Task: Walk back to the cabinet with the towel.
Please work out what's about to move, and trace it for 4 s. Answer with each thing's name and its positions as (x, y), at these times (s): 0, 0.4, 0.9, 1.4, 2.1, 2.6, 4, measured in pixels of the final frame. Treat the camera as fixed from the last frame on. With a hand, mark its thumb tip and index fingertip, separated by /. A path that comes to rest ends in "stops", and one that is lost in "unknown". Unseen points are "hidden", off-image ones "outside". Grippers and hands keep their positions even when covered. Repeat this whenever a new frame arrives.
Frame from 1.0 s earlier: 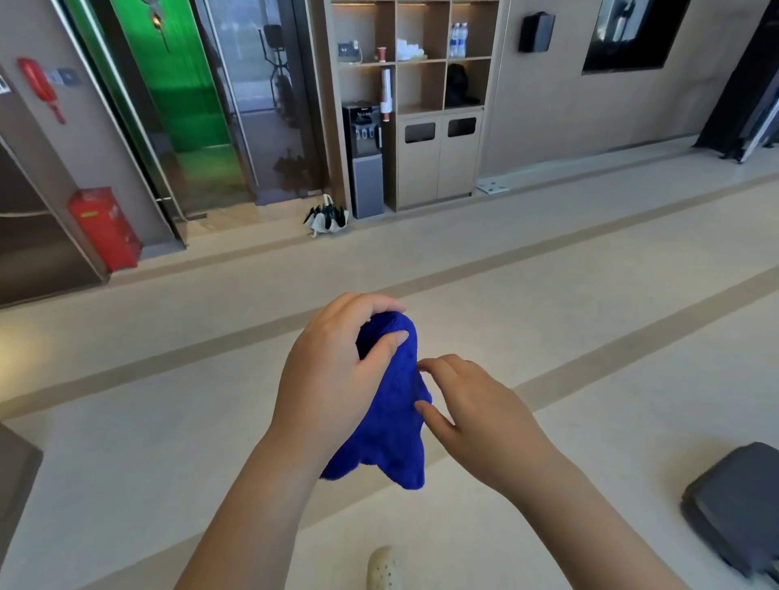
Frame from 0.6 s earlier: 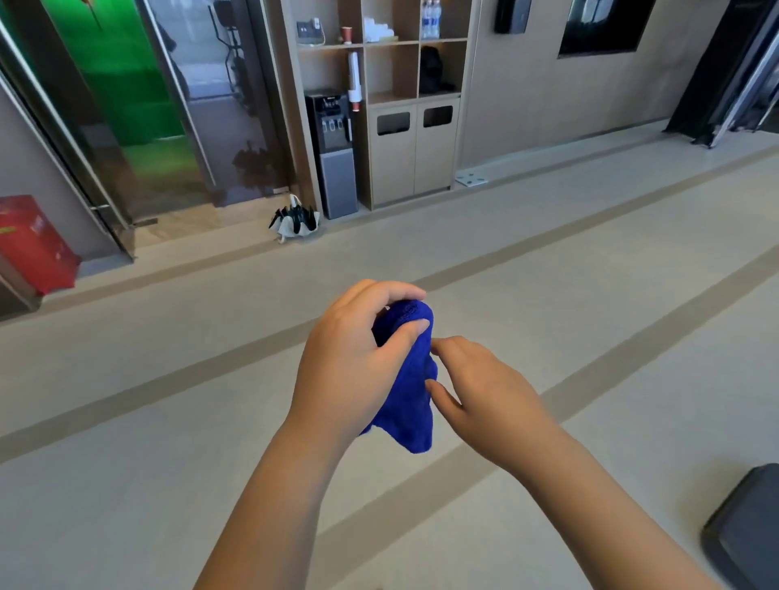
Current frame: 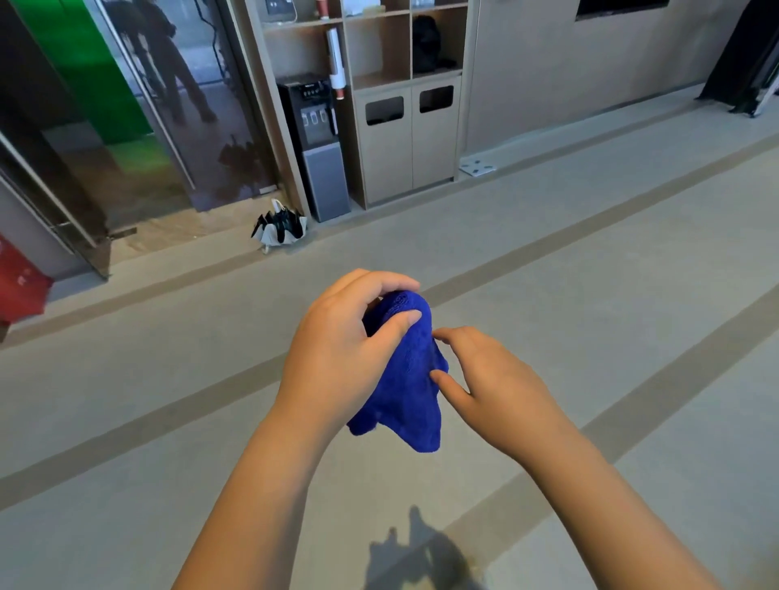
blue towel: (403, 371) (449, 223) (404, 146) (406, 115) (429, 79) (420, 61) (413, 50)
left hand: (412, 309)/(426, 290) (442, 189)/(452, 173) (405, 127)/(408, 116) (409, 101)/(414, 90) (427, 67)/(431, 60) (421, 53)/(423, 46) (410, 45)/(412, 40)
right hand: (434, 362)/(429, 326) (461, 239)/(455, 217) (424, 168)/(423, 156) (418, 141)/(416, 134) (434, 99)/(430, 97) (425, 80)/(423, 76) (415, 67)/(413, 62)

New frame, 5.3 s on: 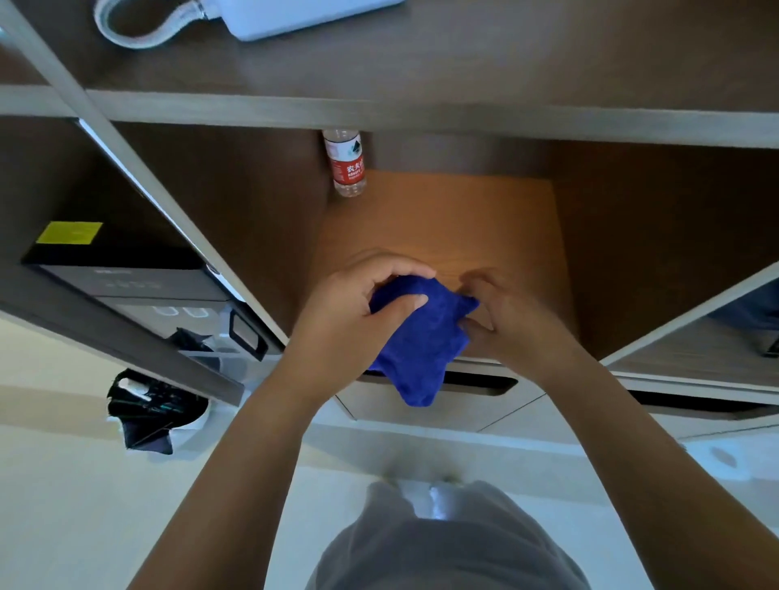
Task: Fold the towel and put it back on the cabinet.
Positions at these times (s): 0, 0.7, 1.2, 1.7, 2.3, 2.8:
blue towel: (421, 337) (433, 320) (425, 295) (422, 295) (415, 299) (415, 300)
left hand: (414, 296)/(435, 276) (383, 275)/(388, 255) (385, 247)/(386, 234) (384, 323)/(392, 304) (362, 321)/(366, 317) (403, 339)/(395, 295)
right hand: (463, 317)/(456, 298) (491, 291)/(484, 284) (477, 256)/(472, 242) (451, 333)/(442, 309) (450, 331)/(443, 319) (421, 329)/(430, 293)

